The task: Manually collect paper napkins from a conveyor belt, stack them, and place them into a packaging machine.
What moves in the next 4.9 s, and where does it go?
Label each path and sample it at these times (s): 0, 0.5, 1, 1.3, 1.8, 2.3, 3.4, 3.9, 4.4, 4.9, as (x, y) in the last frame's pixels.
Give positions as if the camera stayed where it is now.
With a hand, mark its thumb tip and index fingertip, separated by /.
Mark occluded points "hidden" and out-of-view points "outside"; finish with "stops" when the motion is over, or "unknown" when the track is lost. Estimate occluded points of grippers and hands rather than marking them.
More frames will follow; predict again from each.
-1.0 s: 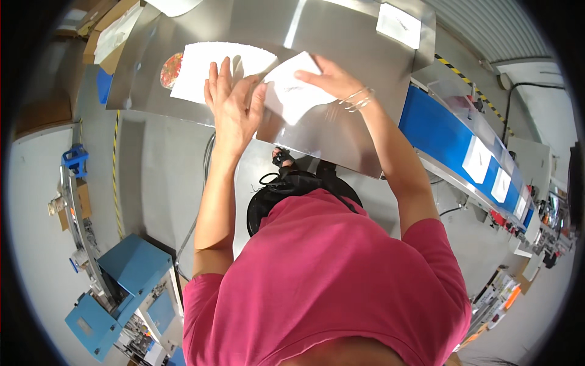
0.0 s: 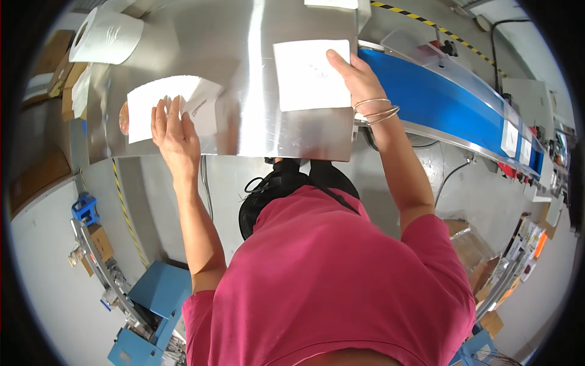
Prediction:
fanned stack of white napkins: (172, 106) (167, 105) (163, 104) (165, 106) (158, 108) (162, 107) (162, 106) (155, 106) (158, 109) (152, 107)
white paper napkin: (313, 75) (414, 85) (473, 115) (473, 115) (473, 115) (473, 115) hidden hidden hidden hidden
white paper napkin: hidden hidden (190, 119) (341, 80) (523, 166) (523, 166) (523, 166) (523, 166) hidden hidden
white paper napkin: hidden hidden hidden hidden (82, 188) (358, 77) (446, 145) stops
white paper napkin: hidden hidden hidden hidden hidden hidden (374, 75) (429, 97) stops
white paper napkin: hidden hidden hidden hidden hidden hidden hidden (110, 145) (350, 76) (538, 168)
left hand: (183, 116)/(177, 97) (190, 118)/(188, 100) (202, 115)/(189, 103) (181, 120)/(173, 102) (191, 119)/(188, 105) (180, 117)/(171, 100) (171, 118)/(166, 103) (176, 121)/(176, 108) (161, 122)/(155, 106) (167, 123)/(168, 110)
right hand: (331, 51)/(323, 53) (420, 67)/(443, 64) (234, 95)/(233, 75) (374, 68)/(383, 71) (225, 107)/(215, 76) (375, 65)/(386, 67) (391, 66)/(400, 71) (205, 110)/(191, 84) (375, 59)/(391, 62) (204, 100)/(195, 74)

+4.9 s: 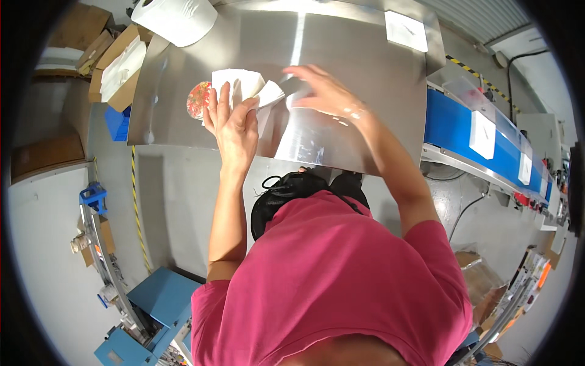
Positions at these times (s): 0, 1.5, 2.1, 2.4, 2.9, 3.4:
fanned stack of white napkins: (236, 93) (234, 97) (375, 124) (386, 121) (376, 111) (380, 113)
white paper napkin: (268, 97) (559, 191) stops
white paper napkin: hidden (310, 86) (450, 123) (485, 138) (522, 162) (522, 162)
white paper napkin: hidden hidden hidden hidden (389, 124) (471, 132)
left hand: (249, 115)/(255, 101) (228, 105)/(212, 97) (363, 131)/(352, 115) (375, 133)/(380, 115) (376, 135)/(380, 121) (366, 124)/(375, 113)
right hand: (293, 102)/(288, 74) (307, 72)/(307, 68) (450, 110)/(445, 112) (482, 126)/(494, 124) (394, 132)/(392, 105) (481, 129)/(482, 129)

